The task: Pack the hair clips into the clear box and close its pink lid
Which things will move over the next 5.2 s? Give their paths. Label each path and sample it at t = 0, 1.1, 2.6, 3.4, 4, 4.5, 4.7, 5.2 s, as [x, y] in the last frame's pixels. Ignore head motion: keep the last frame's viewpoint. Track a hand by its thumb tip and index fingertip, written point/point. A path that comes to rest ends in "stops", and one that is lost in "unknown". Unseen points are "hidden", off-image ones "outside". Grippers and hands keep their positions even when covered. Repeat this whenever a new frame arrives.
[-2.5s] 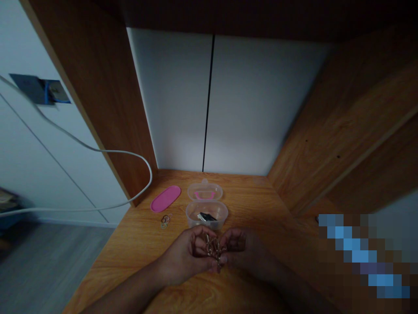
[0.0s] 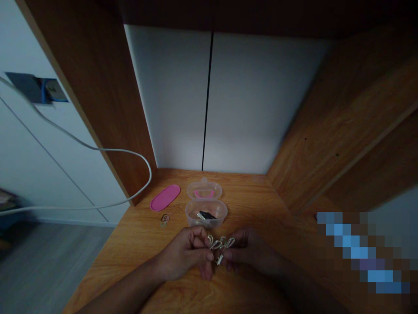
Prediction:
gold metal hair clips: [220, 246] [220, 242] hidden [198, 215] [198, 215] [198, 215] [198, 215] hidden
pink oval lid: [165, 197] [165, 197] [165, 197] [165, 197] [165, 197] [170, 198] [165, 194] [204, 205]
left hand: [215, 255]/[208, 249] [217, 255]/[212, 249] [196, 217]/[204, 213] [165, 221]/[169, 219] [173, 223]/[180, 225] [173, 206]/[166, 194] [168, 201]/[162, 191] [193, 221]/[201, 210]
right hand: [224, 256]/[223, 262] [220, 257]/[220, 235] [222, 250]/[220, 240] [226, 235]/[223, 235] [226, 235]/[223, 236] [226, 233]/[222, 234] [226, 234]/[223, 235] [233, 222]/[231, 210]

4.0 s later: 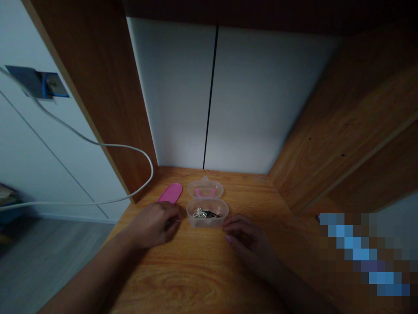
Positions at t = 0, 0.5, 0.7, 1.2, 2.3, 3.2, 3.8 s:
pink oval lid: [170, 194] [171, 196] [167, 192] [207, 204] [210, 209] [215, 208] [215, 208]
clear plastic hinged box: [208, 211] [208, 211] [208, 211] [208, 211] [208, 211] [214, 216] [215, 216]
left hand: [174, 222]/[181, 223] [174, 204]/[167, 192] [169, 199]/[163, 189] [194, 219]/[203, 209] [195, 220]/[204, 203] [167, 210]/[175, 209] [173, 213]/[173, 215]
right hand: [227, 235]/[225, 235] [228, 233]/[224, 234] [228, 233]/[224, 234] [235, 222]/[233, 210] [232, 232]/[221, 208] [232, 221]/[230, 215] [232, 221]/[231, 209]

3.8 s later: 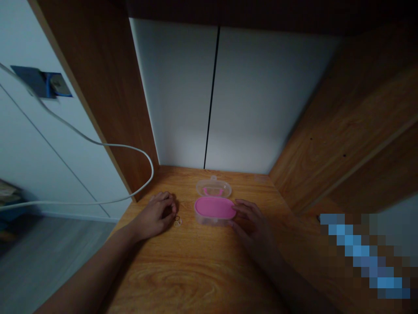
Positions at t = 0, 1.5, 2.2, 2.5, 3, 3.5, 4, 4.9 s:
small pink hair ties: hidden [188, 212] [224, 255] [222, 251] [219, 245] [218, 247] [219, 251] [217, 253]
left hand: [175, 212]/[174, 214] [186, 210]/[185, 216] [222, 253]/[226, 256] [222, 250]/[222, 252] [220, 249]/[218, 246] [221, 251]/[218, 249] [220, 258]/[212, 251] [220, 260]/[213, 252]
right hand: [233, 221]/[232, 209] [241, 225]/[236, 217] [228, 254]/[225, 250] [226, 248]/[223, 246] [225, 248]/[222, 247] [222, 252]/[221, 247] [223, 253]/[221, 249] [223, 255]/[219, 253]

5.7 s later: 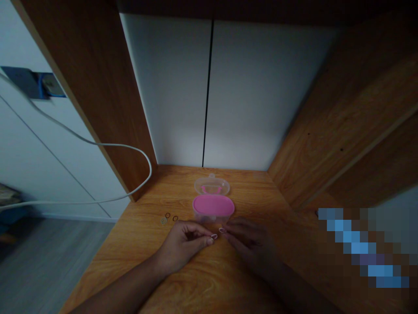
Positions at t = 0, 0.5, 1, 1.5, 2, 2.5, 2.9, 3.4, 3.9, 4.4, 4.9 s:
small pink hair ties: [217, 234] [213, 232] [206, 228] [212, 237] [211, 242] [219, 240] [218, 240] [217, 237] [217, 238] [234, 213] [234, 214]
left hand: [214, 241]/[214, 240] [212, 232]/[209, 241] [208, 235]/[204, 234] [213, 241]/[214, 228] [213, 247]/[213, 246] [217, 245]/[220, 240] [220, 247]/[224, 234] [220, 240]/[230, 229] [221, 239]/[235, 230] [199, 226]/[208, 214] [202, 226]/[210, 220]
right hand: [226, 234]/[220, 230] [226, 237]/[225, 234] [229, 235]/[234, 234] [228, 236]/[227, 232] [226, 238]/[224, 235] [225, 244]/[221, 238] [223, 244]/[219, 240] [220, 241]/[217, 236] [221, 242]/[215, 238] [234, 215]/[235, 214] [234, 213]/[236, 212]

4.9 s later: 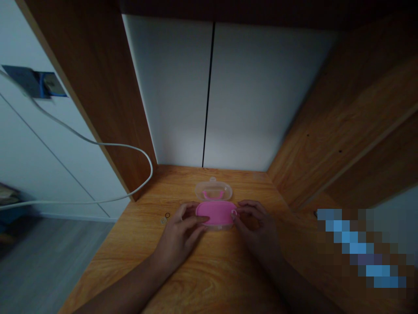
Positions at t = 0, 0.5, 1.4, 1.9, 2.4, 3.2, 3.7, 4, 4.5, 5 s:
small pink hair ties: [234, 214] [232, 212] [227, 208] stops
small pale green hair ties: [163, 222] [163, 222] hidden hidden [178, 219] [216, 245] [218, 246] [216, 245] [214, 240] [214, 239]
left hand: [202, 226]/[210, 220] [208, 233]/[214, 228] [171, 216]/[179, 211] [162, 222]/[165, 220] [176, 220]/[176, 223] [217, 247]/[215, 245] [218, 250]/[220, 252] [217, 250]/[217, 250] [214, 245]/[211, 242] [211, 244]/[216, 229]
right hand: [234, 213]/[236, 213] [233, 214]/[235, 211] [243, 211]/[237, 208] [242, 210]/[236, 208] [241, 212]/[236, 208] [222, 246]/[219, 244] [222, 250]/[220, 242] [223, 247]/[219, 243] [225, 243]/[223, 242] [225, 240]/[225, 241]

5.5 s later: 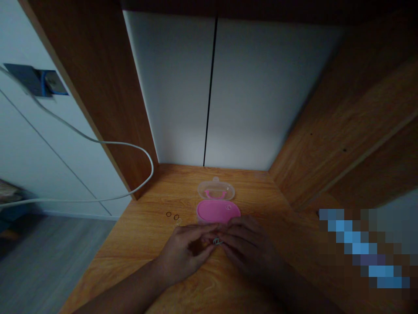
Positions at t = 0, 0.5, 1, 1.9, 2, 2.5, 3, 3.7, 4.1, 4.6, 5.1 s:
small pale green hair ties: [217, 241] [218, 242] [216, 240] [215, 245] [217, 245] [237, 212] [233, 217] stops
left hand: [213, 247]/[222, 227] [218, 250]/[218, 230] [221, 250]/[226, 239] [220, 246]/[226, 235] [221, 248]/[227, 234] [201, 232]/[210, 230] [178, 207]/[183, 207] [173, 226]/[180, 221] [175, 225]/[179, 226] [177, 220]/[177, 223] [175, 228]/[176, 230]
right hand: [226, 244]/[220, 241] [223, 246]/[222, 242] [223, 244]/[218, 240] [221, 245]/[217, 241] [221, 248]/[218, 243] [238, 214]/[239, 213] [234, 215]/[236, 210] [247, 206]/[241, 209] stops

